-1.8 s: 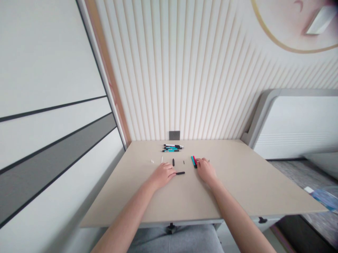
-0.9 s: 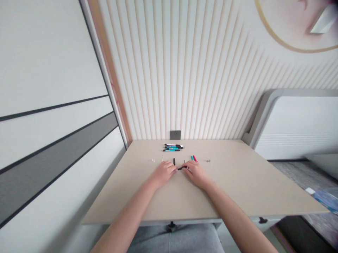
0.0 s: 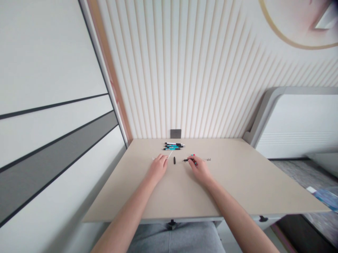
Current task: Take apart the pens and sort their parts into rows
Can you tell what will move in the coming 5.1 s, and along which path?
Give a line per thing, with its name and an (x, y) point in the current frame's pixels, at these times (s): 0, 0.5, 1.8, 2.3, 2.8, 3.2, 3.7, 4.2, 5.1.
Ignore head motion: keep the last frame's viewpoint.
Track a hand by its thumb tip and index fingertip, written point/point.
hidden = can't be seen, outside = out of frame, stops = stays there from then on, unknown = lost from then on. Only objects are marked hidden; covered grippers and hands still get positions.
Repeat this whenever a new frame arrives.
black pen grip section: (188, 160) (184, 166) (182, 169) (188, 158) (189, 157) (186, 158) (179, 156) (177, 161) (177, 161)
white ink refill: (170, 155) (163, 159) (164, 162) (164, 157) stops
small metal spring: hidden (177, 171) (177, 171) (177, 172) (174, 167) (171, 162) (167, 157) (169, 160) (182, 157)
left hand: (167, 160)/(169, 159) (161, 162)/(163, 162) (162, 162)/(165, 162) (177, 171)/(177, 172) (178, 174)/(178, 175) (177, 171)/(177, 173) (166, 159)/(168, 160) (168, 160)/(170, 161) (172, 161)/(173, 162)
right hand: (190, 161)/(187, 160) (186, 167)/(183, 167) (186, 170)/(183, 170) (191, 158)/(187, 155) (190, 158)/(190, 155) (186, 160)/(185, 155) (179, 159)/(178, 155) (177, 159)/(175, 158) (173, 164)/(171, 161)

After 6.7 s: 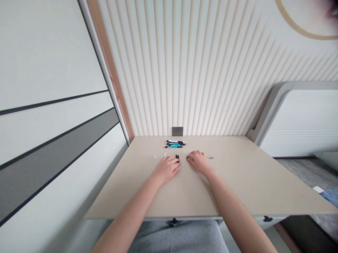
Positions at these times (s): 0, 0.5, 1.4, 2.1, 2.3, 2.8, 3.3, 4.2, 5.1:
turquoise pen barrel: (173, 147) (173, 147) (173, 147) (173, 147) (173, 147) (173, 147) (174, 147) (178, 159) (180, 159)
left hand: (180, 168)/(182, 166) (180, 167)/(182, 165) (179, 167)/(181, 166) (179, 167)/(181, 166) (179, 167)/(181, 166) (179, 167)/(181, 166) (176, 165)/(179, 164) (172, 159)/(173, 158) (173, 161)/(174, 160)
right hand: (189, 159)/(187, 159) (187, 160)/(187, 158) (188, 159)/(187, 158) (189, 159)/(187, 157) (189, 158)/(187, 157) (188, 157)/(186, 154) (183, 148)/(180, 145) (191, 160)/(188, 161) (195, 156)/(194, 163)

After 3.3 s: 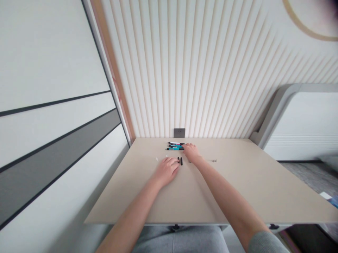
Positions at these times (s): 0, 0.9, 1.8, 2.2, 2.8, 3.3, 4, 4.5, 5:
turquoise pen barrel: (176, 149) (181, 162) stops
silver pen tip cone: hidden hidden hidden hidden hidden (197, 160) (197, 160) (203, 155) (221, 156)
left hand: (179, 168)/(181, 167) (175, 162)/(175, 160) (176, 163)/(176, 163) (174, 161)/(175, 160) (174, 161)/(175, 160) stops
right hand: (185, 150)/(183, 147) (194, 163)/(191, 163) (198, 159)/(197, 166) (197, 161)/(193, 159) (198, 160)/(194, 159) (197, 160)/(194, 161) (196, 162)/(194, 160) (203, 156)/(200, 156) (223, 159)/(220, 156)

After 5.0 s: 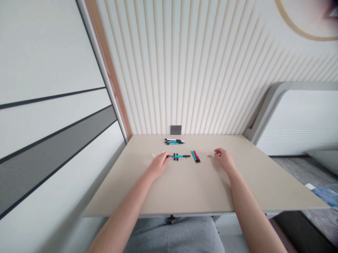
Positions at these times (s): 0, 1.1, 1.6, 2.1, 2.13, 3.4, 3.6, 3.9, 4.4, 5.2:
right hand: (217, 155)/(214, 152) (215, 158)/(211, 152) (215, 153)/(211, 148) (190, 159)/(188, 164) (190, 159)/(189, 164) (188, 160)/(187, 155) (189, 160)/(188, 160) (189, 160)/(187, 161) (188, 162)/(185, 160) (193, 158)/(189, 157)

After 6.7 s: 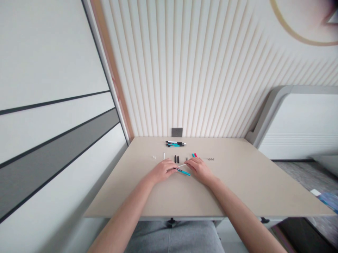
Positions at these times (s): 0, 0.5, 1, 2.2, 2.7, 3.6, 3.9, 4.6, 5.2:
turquoise pen barrel: (183, 171) (178, 161) (176, 158) (172, 157) (166, 151) (170, 156) stops
black pen grip section: (187, 164) (195, 159) (193, 164) (190, 169) (190, 169) (190, 169) (190, 169) (190, 169) (189, 166)
white ink refill: (182, 165) (177, 155) (174, 154) hidden (165, 163) stops
small metal spring: hidden (183, 154) (180, 152) hidden (178, 148) (190, 157) (188, 159) stops
left hand: (177, 170)/(180, 170) (172, 162)/(174, 161) (170, 161)/(172, 159) (169, 160)/(169, 160) (162, 154)/(163, 156) (166, 158)/(166, 159) stops
right hand: (188, 165)/(184, 164) (194, 159)/(190, 158) (190, 163)/(188, 163) (186, 153)/(184, 154) (179, 148)/(177, 149) (192, 158)/(191, 159) (190, 158)/(188, 160) (190, 160)/(188, 162) (188, 168)/(186, 168)

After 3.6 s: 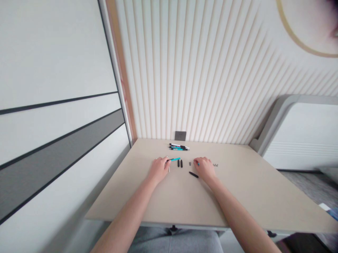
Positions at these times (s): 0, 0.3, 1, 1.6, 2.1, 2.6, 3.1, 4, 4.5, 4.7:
turquoise pen barrel: (174, 160) (176, 161) (175, 161) (175, 160) (173, 159) (174, 159) (174, 160) (175, 166) (167, 160) (161, 157)
black pen grip section: (194, 174) (194, 174) (194, 174) (193, 171) (188, 164) (184, 163) stops
left hand: (170, 162)/(170, 163) (172, 163)/(171, 165) (171, 162)/(170, 164) (170, 162)/(170, 164) (170, 161)/(170, 161) (170, 161)/(171, 161) (170, 161)/(171, 162) (173, 162)/(172, 159) (165, 155)/(165, 152) (159, 153)/(159, 149)
right hand: (196, 163)/(195, 164) (193, 163)/(192, 165) (194, 165)/(192, 167) (192, 173)/(190, 174) (189, 161)/(188, 160) (183, 167)/(182, 166) (182, 166)/(182, 162) (178, 173)/(178, 174) (181, 175)/(180, 176) (182, 174)/(182, 176)

